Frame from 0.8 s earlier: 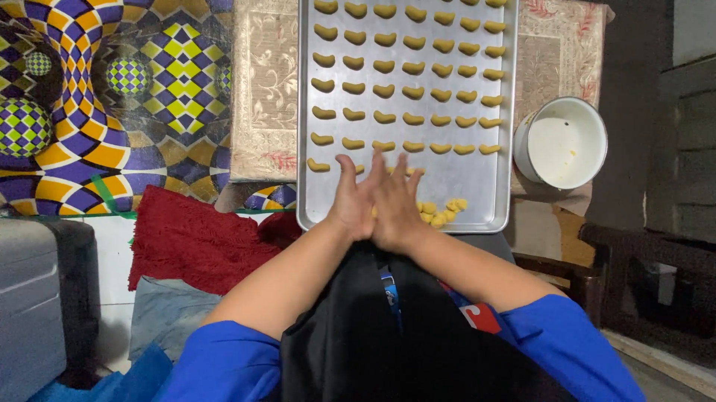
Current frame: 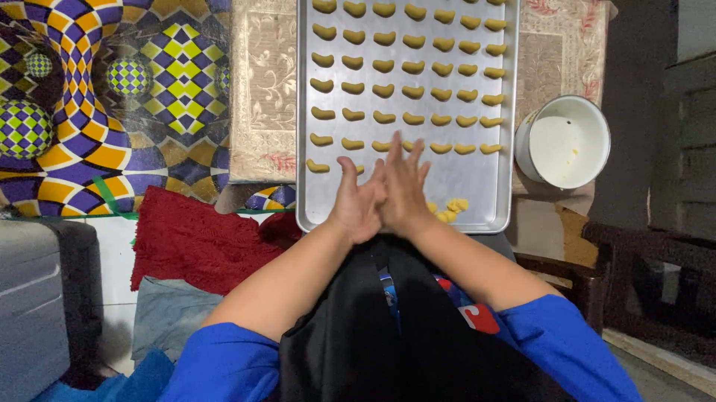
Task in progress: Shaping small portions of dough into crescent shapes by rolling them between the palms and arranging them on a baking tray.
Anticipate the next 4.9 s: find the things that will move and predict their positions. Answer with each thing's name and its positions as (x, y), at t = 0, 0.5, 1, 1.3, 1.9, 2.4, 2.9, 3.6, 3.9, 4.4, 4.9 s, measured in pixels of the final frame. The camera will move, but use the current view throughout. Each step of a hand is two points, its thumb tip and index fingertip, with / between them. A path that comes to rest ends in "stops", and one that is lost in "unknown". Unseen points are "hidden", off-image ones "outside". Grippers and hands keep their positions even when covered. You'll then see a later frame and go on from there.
left hand: (333, 144)/(394, 147) (341, 150)/(397, 160) (334, 150)/(386, 150) (330, 156)/(391, 154) (330, 147)/(396, 147) (343, 156)/(394, 163) (337, 148)/(397, 151) (341, 148)/(398, 152) (342, 157)/(402, 167) (333, 151)/(391, 152) (335, 154)/(394, 161)
right hand: (369, 188)/(393, 138) (372, 185)/(391, 134) (348, 229)/(368, 156) (358, 202)/(382, 144) (372, 186)/(386, 140) (372, 192)/(393, 139) (354, 220)/(374, 159) (352, 225)/(374, 156) (364, 206)/(382, 148) (361, 218)/(380, 155) (376, 182)/(397, 136)

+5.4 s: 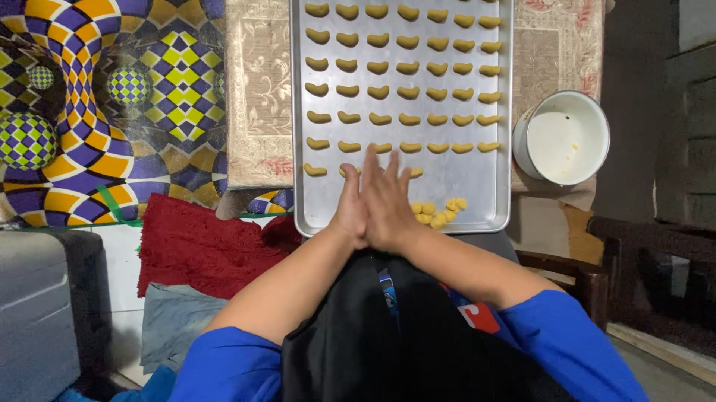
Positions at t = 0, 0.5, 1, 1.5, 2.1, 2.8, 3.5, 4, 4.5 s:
left hand: (337, 159)/(396, 170) (329, 148)/(388, 157) (334, 160)/(393, 165) (337, 155)/(397, 162) (331, 160)/(394, 166) (318, 157)/(376, 160) (325, 151)/(391, 155) (333, 149)/(406, 170) (337, 148)/(399, 160)
right hand: (354, 217)/(373, 154) (357, 222)/(374, 159) (375, 176)/(395, 134) (353, 206)/(377, 148) (366, 194)/(392, 142) (364, 208)/(364, 192) (355, 225)/(362, 162) (374, 191)/(391, 135) (360, 224)/(365, 154)

